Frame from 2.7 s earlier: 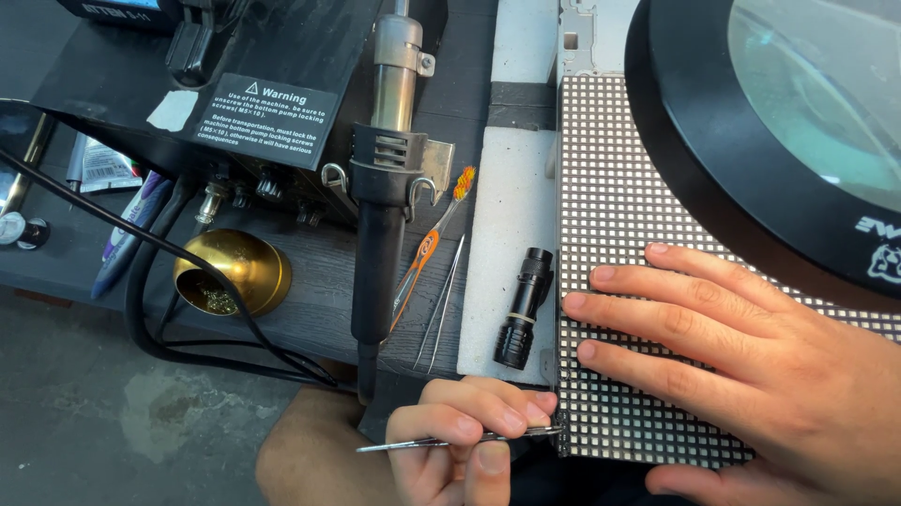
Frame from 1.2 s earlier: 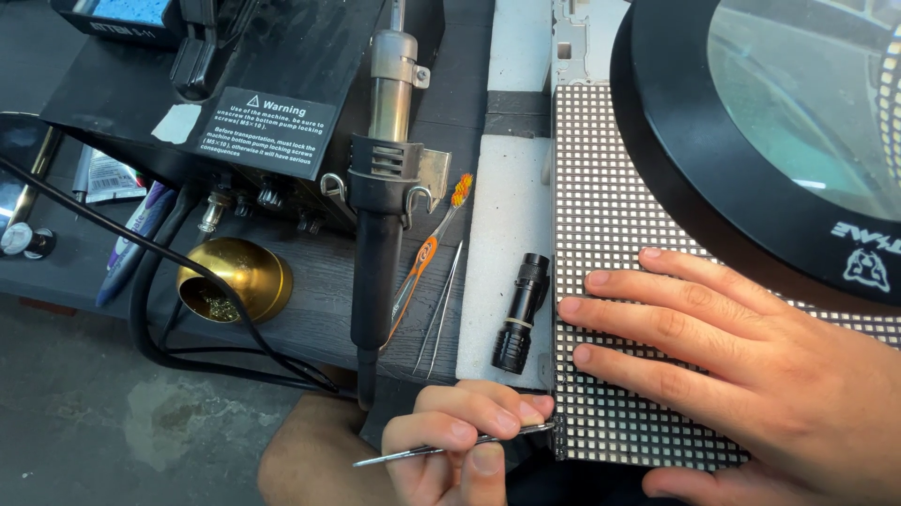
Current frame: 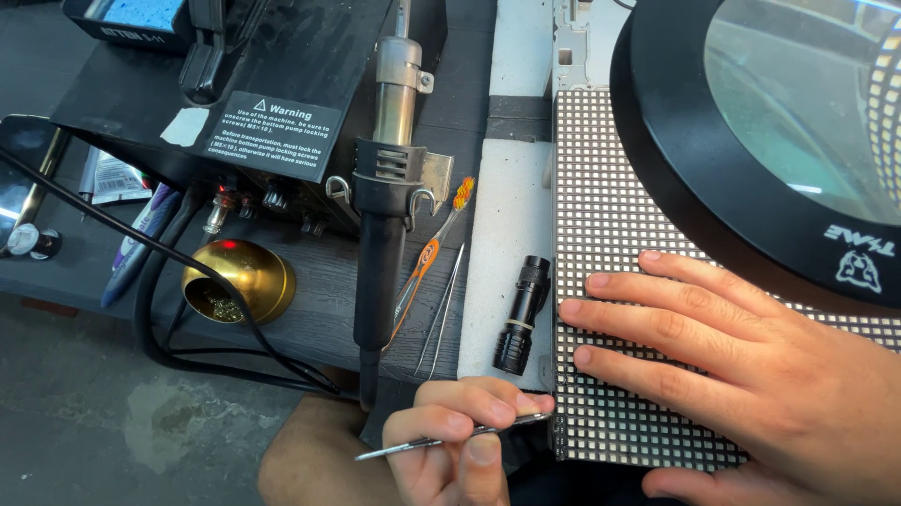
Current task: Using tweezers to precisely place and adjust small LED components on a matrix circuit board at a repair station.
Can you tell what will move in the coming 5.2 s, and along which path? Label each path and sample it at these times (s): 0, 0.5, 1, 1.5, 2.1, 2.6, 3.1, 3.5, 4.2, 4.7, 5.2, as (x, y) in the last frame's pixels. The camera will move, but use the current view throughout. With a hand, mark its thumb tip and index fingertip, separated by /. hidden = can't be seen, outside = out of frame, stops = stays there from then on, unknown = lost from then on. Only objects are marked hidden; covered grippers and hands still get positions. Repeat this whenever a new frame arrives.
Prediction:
black curved-tip tweezers: (452, 437) (445, 439) (437, 410) (438, 377) (441, 434) outside outside (463, 439) (465, 395) (469, 397) (467, 389)
left hand: (482, 435)/(465, 430) (475, 434)/(461, 421) (447, 405)/(450, 385) (453, 358)/(448, 356) (462, 407)/(467, 384) outside/(450, 498) outside (498, 447)/(461, 423) (505, 396)/(482, 382) stops
right hand: (644, 491)/(580, 362) (657, 503)/(587, 376) (649, 451)/(575, 373) (637, 419)/(569, 352) (667, 471)/(578, 393) outside/(591, 406) outside outside (664, 445)/(599, 400) stops

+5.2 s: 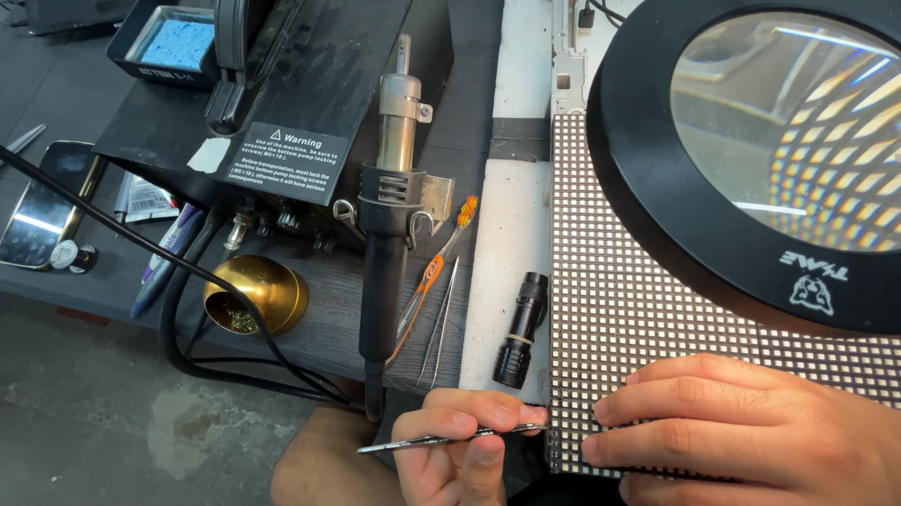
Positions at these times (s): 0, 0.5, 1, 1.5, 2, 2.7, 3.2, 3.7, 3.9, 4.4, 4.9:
black curved-tip tweezers: (453, 437) (461, 414) (457, 433) (460, 451) (462, 427) (459, 438) (464, 428) (397, 443) (412, 443) (432, 446) (399, 500)
left hand: (490, 439)/(469, 429) (478, 418)/(469, 405) (490, 442)/(471, 425) (501, 452)/(480, 444) (492, 435)/(472, 426) (492, 447)/(474, 433) (492, 435)/(473, 426) (443, 427)/(422, 419) (448, 415)/(441, 409) (458, 417)/(444, 413) (449, 448)/(428, 439)
right hand: (656, 499)/(592, 454) (660, 502)/(594, 456) (664, 502)/(600, 457) (669, 500)/(607, 462) outside/(634, 502) outside outside outside outside outside outside

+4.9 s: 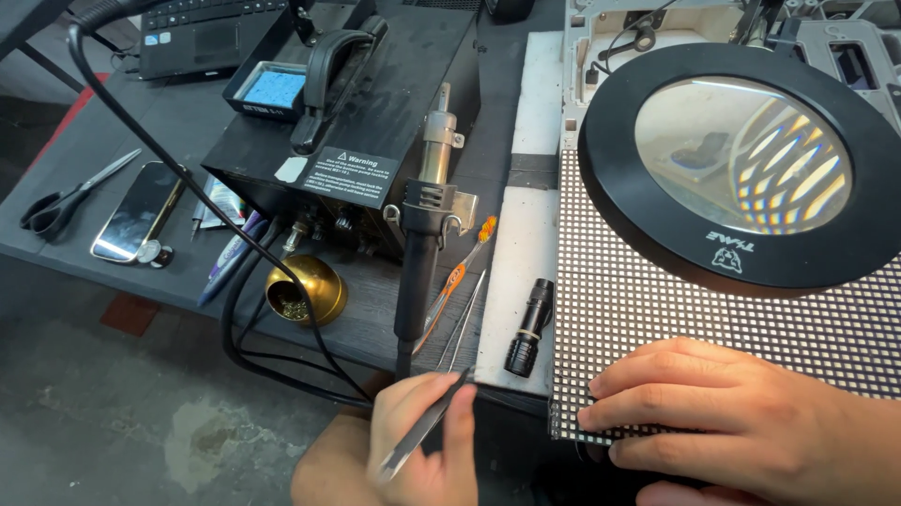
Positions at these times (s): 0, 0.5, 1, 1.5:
black curved-tip tweezers: (425, 424) (475, 396) (476, 393) (468, 386)
left hand: (465, 388)/(449, 381) (505, 402)/(480, 385) (507, 400)/(484, 390) (491, 390)/(470, 386)
right hand: (639, 494)/(609, 458) (634, 468)/(611, 441) (644, 439)/(615, 446) (646, 437)/(617, 445)

